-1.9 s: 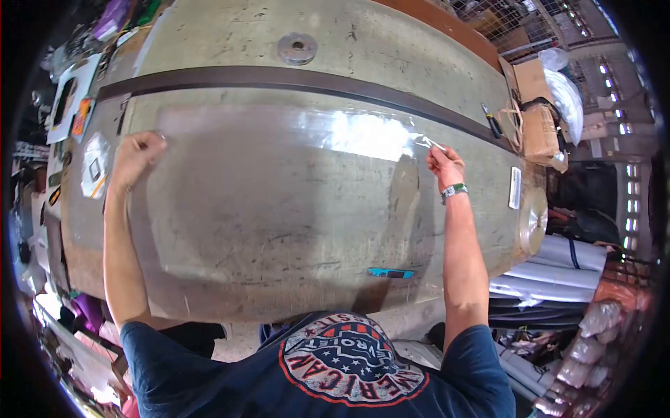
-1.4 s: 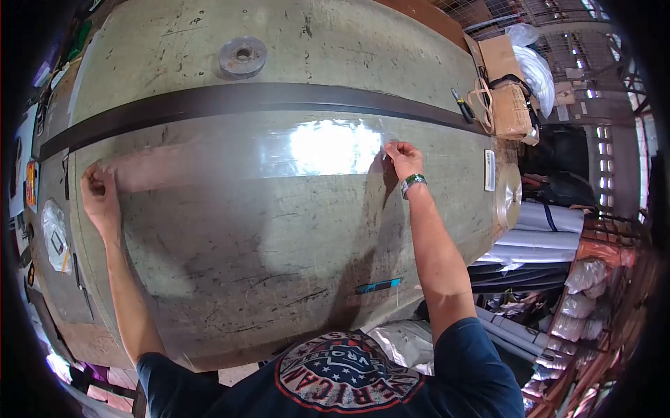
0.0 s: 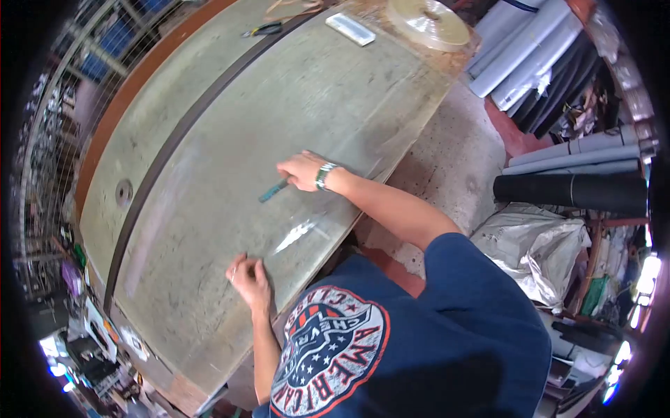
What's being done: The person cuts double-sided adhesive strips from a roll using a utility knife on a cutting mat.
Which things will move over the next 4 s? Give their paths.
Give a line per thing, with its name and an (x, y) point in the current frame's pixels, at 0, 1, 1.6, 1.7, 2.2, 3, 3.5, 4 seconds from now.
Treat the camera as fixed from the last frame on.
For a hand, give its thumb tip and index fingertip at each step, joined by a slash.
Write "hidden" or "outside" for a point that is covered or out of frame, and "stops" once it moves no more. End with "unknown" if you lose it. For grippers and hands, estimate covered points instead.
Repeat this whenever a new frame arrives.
blue utility knife: (277, 188) (286, 154) stops
clear plastic strip: (295, 236) hidden (225, 361) (223, 363) (225, 361) (231, 356) (255, 329) (254, 325)

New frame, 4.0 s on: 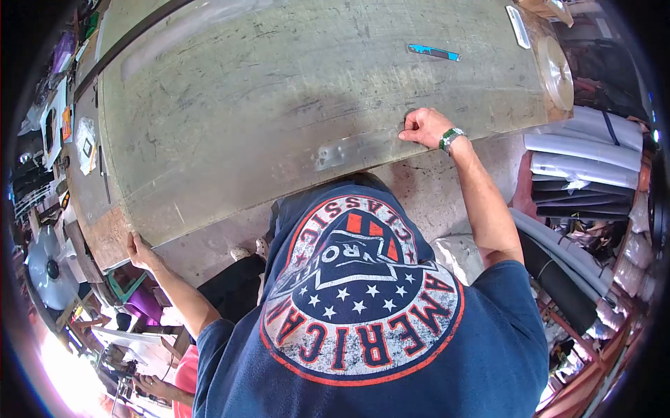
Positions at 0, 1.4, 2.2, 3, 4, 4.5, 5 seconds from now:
blue utility knife: (433, 52) (433, 52) (425, 58) (461, 164) (384, 165) (414, 186) (383, 122)
clear plastic strip: (272, 180) (297, 169) (313, 164) (269, 176) (277, 178) (292, 170) (247, 182)
left hand: (135, 233)/(132, 232) (345, 145)/(372, 138) (345, 144)/(371, 135) (341, 143)/(367, 134) (338, 143)/(367, 135) (333, 136)/(363, 134) (320, 143)/(310, 117)
right hand: (401, 136)/(412, 132) (404, 135)/(413, 116) (441, 62)/(440, 54) (453, 143)/(437, 143) (369, 152)/(365, 143) (393, 175)/(391, 162) (373, 139)/(387, 104)

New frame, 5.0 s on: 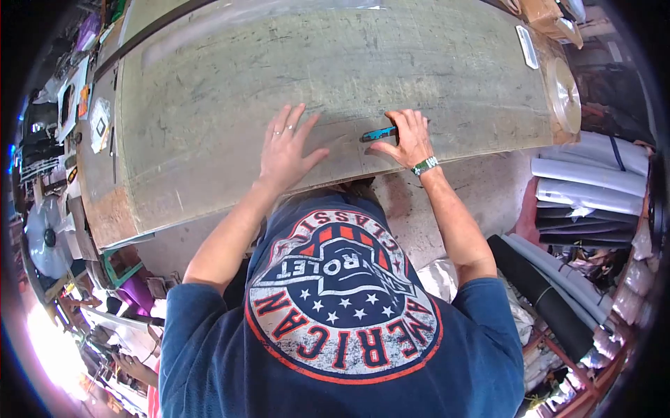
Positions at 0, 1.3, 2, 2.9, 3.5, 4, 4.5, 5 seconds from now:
blue utility knife: (385, 132) (376, 49) stops
clear plastic strip: (246, 176) (345, 116) (300, 59) (256, 11) (258, 9) (244, 9) (262, 2) outside
left hand: (320, 145)/(313, 119) (433, 110)/(423, 108) (188, 95)/(185, 96) (137, 60)/(132, 63) (123, 64)/(127, 63) (189, 44)/(179, 15) (192, 37)/(183, 16) (381, 100)/(384, 70)
right hand: (373, 146)/(388, 113) (454, 94)/(452, 74) (434, 9)/(434, 15) outside outside (341, 6)/outside outside (452, 96)/(463, 80)

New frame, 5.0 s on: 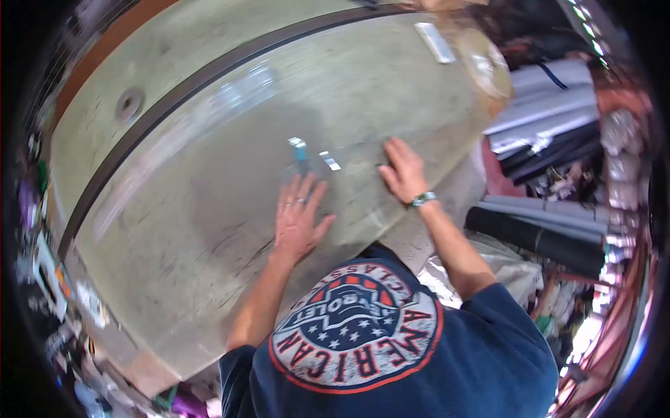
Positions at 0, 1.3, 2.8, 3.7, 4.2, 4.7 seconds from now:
left hand: (320, 216)/(310, 186) (481, 130)/(478, 114) (490, 88)/(478, 84) (480, 33)/(465, 25) (478, 35)/(471, 21) (482, 56)/(475, 38)
right hand: (382, 167)/(386, 144) (512, 124)/(510, 119) (493, 52)/(497, 49) (508, 62)/(513, 63) (503, 74)/(506, 75) (501, 58)/(500, 59)

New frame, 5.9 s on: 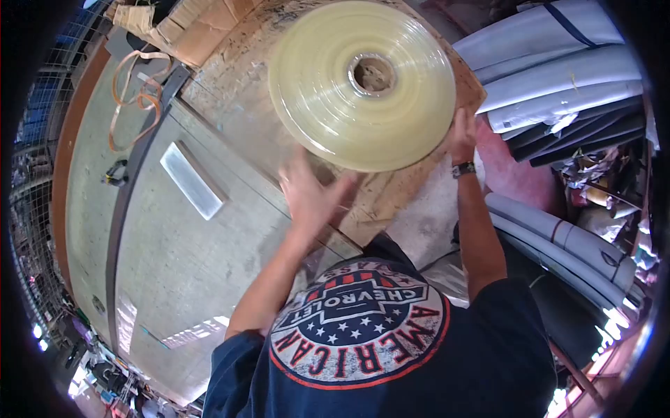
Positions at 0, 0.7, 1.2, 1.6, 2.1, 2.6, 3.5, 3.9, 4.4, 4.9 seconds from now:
left hand: (338, 166)/(304, 140) (339, 296)/(336, 277) (330, 111)/(292, 92) (274, 39)/(249, 34) (314, 97)/(284, 74) (299, 100)/(261, 90) (324, 102)/(285, 83) (283, 26)/(256, 19) (320, 80)/(291, 54) (326, 110)/(282, 98)
right hand: (459, 112)/(461, 106) (466, 168)/(470, 161) (410, 44)/(431, 30) (431, 101)/(456, 98) (413, 42)/(426, 35) (427, 42)/(452, 31) (411, 38)/(427, 29) (435, 95)/(460, 91) (431, 59)/(441, 60) (403, 28)/(417, 19)

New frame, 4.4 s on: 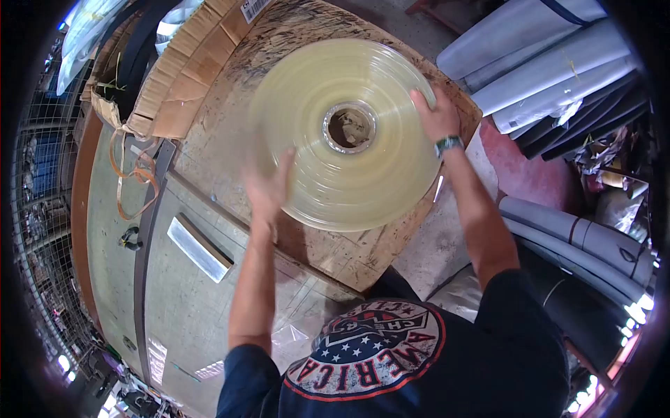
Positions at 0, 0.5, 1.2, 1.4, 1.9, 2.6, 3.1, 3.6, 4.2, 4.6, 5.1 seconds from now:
left hand: (292, 149)/(258, 126) (303, 181)/(260, 175) (296, 175)/(257, 170) (293, 151)/(254, 138) (296, 169)/(256, 161) (277, 166)/(240, 159) (271, 109)/(239, 87) (302, 161)/(259, 144) (312, 270)/(286, 247) (316, 333)/(305, 323) (313, 352)/(311, 347)
right hand: (411, 93)/(425, 89) (375, 64)/(392, 45) (386, 66)/(410, 47) (392, 80)/(411, 68) (388, 67)/(408, 50) (399, 75)/(427, 54) (412, 124)/(440, 114) (379, 77)/(398, 57) (493, 185)/(489, 180) (428, 265)/(426, 265) (330, 365)/(325, 354)

